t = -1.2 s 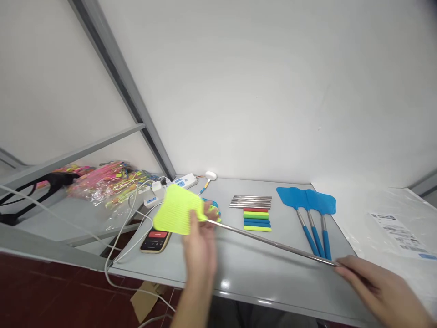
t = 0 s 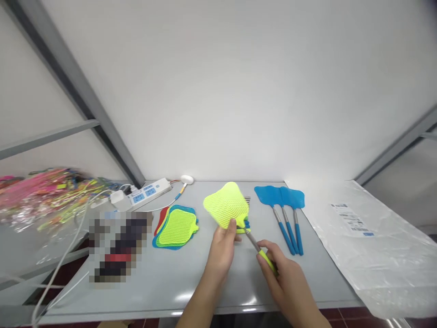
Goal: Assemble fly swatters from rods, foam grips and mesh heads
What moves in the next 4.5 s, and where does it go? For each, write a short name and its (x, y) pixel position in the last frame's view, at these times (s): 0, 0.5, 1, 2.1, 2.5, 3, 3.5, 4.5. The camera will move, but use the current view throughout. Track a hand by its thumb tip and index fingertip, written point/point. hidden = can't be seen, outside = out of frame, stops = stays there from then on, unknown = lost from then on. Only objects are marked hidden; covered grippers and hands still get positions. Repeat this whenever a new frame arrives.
lime-yellow telescopic fly swatter: (242, 228) (283, 205) (280, 205) (278, 210) stops
telescopic steel rod: hidden hidden hidden hidden hidden (227, 200) (230, 201) (286, 237)
lime-yellow foam grip: (237, 231) (237, 231) (237, 231) (237, 231) (237, 231) (237, 231) (237, 231) (234, 244)
left hand: (232, 218)/(238, 215) (235, 243)/(241, 242) (238, 240)/(243, 241) (237, 239)/(241, 243) (236, 239)/(241, 244) (229, 253)/(233, 237) (234, 255)/(234, 247) (225, 252)/(227, 248)
right hand: (262, 256)/(259, 245) (292, 218)/(291, 218) (288, 219)/(287, 219) (295, 237)/(301, 248) (288, 232)/(297, 244) (239, 197)/(238, 201) (230, 198)/(231, 201) (286, 234)/(285, 232)

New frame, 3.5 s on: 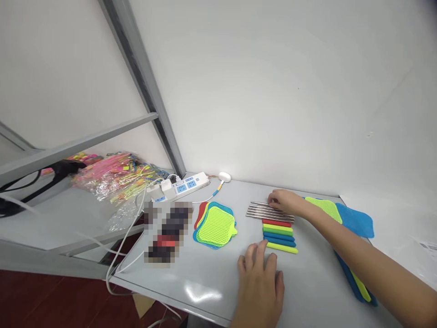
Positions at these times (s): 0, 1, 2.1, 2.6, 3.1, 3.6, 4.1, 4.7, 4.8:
telescopic steel rod: (270, 205) (366, 279) (341, 282) (297, 270) (286, 268) (290, 268) (235, 255) (202, 247) (202, 247)
lime-yellow foam grip: (281, 248) (278, 259) (279, 274) hidden hidden hidden (241, 270) (208, 264) (208, 264)
left hand: (278, 272)/(278, 261) (272, 267)/(273, 263) (282, 278)/(289, 272) (289, 278)/(296, 276) (285, 277)/(297, 270) (285, 274)/(298, 271) (245, 267)/(250, 261) (208, 258)/(216, 257) (208, 257)/(216, 257)
right hand: (271, 203)/(271, 206) (369, 275)/(363, 270) (324, 285)/(321, 274) (292, 254)/(292, 276) (276, 249)/(287, 276) (278, 251)/(288, 277) (237, 253)/(231, 226) (220, 222)/(227, 210) (222, 219)/(229, 211)

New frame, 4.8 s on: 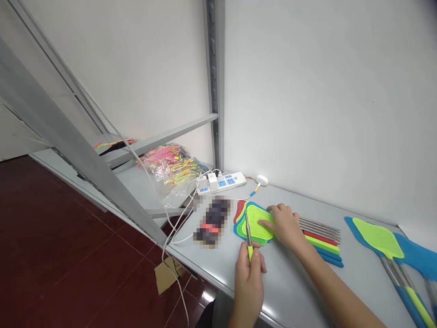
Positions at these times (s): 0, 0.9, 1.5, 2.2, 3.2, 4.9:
telescopic steel rod: (249, 237) (302, 264) (353, 292) (368, 305) (378, 315) outside
lime-yellow foam grip: (251, 254) (288, 279) (333, 300) hidden hidden (276, 268)
lime-yellow mesh head: (259, 223) (354, 222) outside outside outside hidden
left hand: (256, 247)/(261, 250) (304, 273)/(303, 275) (362, 304)/(355, 305) (373, 316)/(365, 318) (379, 325)/outside (318, 293)/(294, 291)
right hand: (261, 217)/(267, 211) (352, 239)/(347, 249) (423, 286)/(436, 327) (428, 303)/outside (404, 308)/(404, 324) unknown

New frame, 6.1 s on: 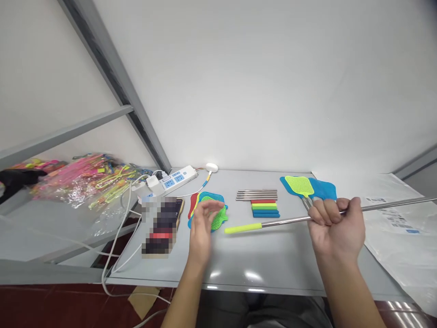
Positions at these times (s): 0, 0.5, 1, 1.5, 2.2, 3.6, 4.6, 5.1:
telescopic steel rod: (348, 212) (353, 206) (433, 205) (415, 170) (338, 216) (369, 212) (305, 206) (292, 201)
lime-yellow foam grip: (243, 228) (279, 246) (326, 245) (274, 242) (224, 239) (258, 225) (250, 218) (246, 218)
lime-yellow mesh head: hidden hidden hidden outside outside outside (415, 175) (376, 172)
left hand: (202, 207)/(221, 204) (233, 216)/(269, 226) (293, 207)/(312, 222) (331, 238)/(331, 248) (248, 237)/(244, 249) (265, 222)/(262, 228) (251, 207)/(246, 223) (243, 208)/(241, 225)
right hand: (352, 195)/(343, 210) (350, 194)/(341, 215) (396, 200)/(390, 222) (353, 201)/(349, 223) (352, 198)/(354, 215) (367, 199)/(334, 192) (344, 188)/(320, 186) (382, 173)/(375, 165)

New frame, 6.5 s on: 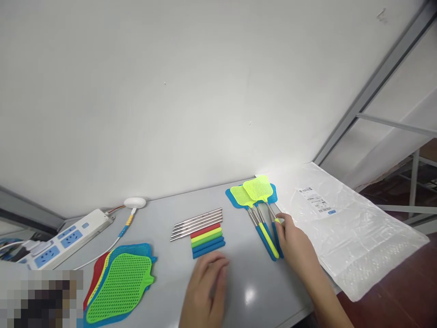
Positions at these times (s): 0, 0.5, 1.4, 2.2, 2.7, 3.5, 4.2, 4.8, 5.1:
telescopic steel rod: (272, 212) (268, 212) (266, 216) (266, 221) stops
lime-yellow foam grip: (279, 224) (272, 223) hidden hidden (262, 295) stops
lime-yellow mesh head: (259, 189) (258, 191) (258, 194) (260, 199) stops
telescopic steel rod: hidden hidden hidden (192, 224) (209, 197) (228, 257) (203, 239) (203, 266) outside
blue foam grip: (209, 250) (209, 250) (209, 250) (222, 278) (192, 316) (201, 293) (219, 266) stops
green foam grip: (207, 240) (207, 240) (207, 240) (207, 240) (207, 240) (207, 240) (205, 245) (202, 269) (175, 327)
left hand: (222, 275)/(230, 266) (198, 281)/(205, 280) (196, 284)/(205, 280) (214, 290)/(210, 284) (185, 314)/(192, 309) (199, 299)/(205, 288) (211, 275)/(215, 263) outside/(143, 312) outside/(192, 314)
right hand: (280, 222)/(278, 218) (271, 219)/(271, 220) (265, 222)/(268, 220) (195, 221)/(196, 225) (205, 203)/(208, 199) (231, 262)/(242, 270) (211, 245)/(214, 245) (205, 278)/(212, 274) outside

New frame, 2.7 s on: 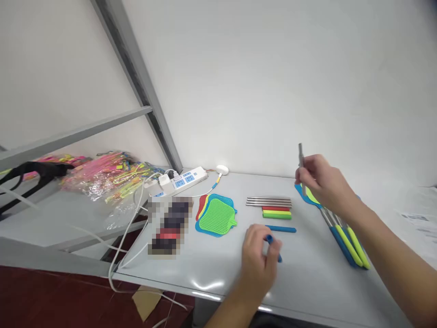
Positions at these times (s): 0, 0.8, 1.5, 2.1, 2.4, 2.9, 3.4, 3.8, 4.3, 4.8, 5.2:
telescopic steel rod: (302, 169) (304, 227) (273, 207) (281, 222) (270, 247) (299, 229) (283, 219) (272, 206) (267, 232) (257, 235) (254, 244)
blue foam grip: (274, 248) (279, 239) (291, 231) stops
green foam grip: (277, 217) (277, 217) (272, 214) (276, 226) (256, 250) (264, 261) (261, 262) (259, 254) (255, 252) (250, 260) (247, 262)
left hand: (277, 239)/(277, 243) (283, 238)/(285, 236) (277, 238)/(282, 230) (236, 239)/(237, 229) (266, 255)/(270, 249) (274, 269)/(273, 280) (269, 264)/(271, 274) (266, 256)/(270, 264) (262, 258)/(265, 257) (244, 260)/(235, 236) (243, 261)/(237, 236)
right hand: (299, 172)/(298, 171) (306, 232)/(317, 243) (280, 215)/(283, 216) (283, 231)/(289, 231) (266, 258)/(264, 265) (283, 216)/(283, 221) (267, 216)/(269, 219) (263, 209)/(264, 210) (254, 207)/(258, 227) (245, 209)/(250, 234) (239, 229)/(249, 251)

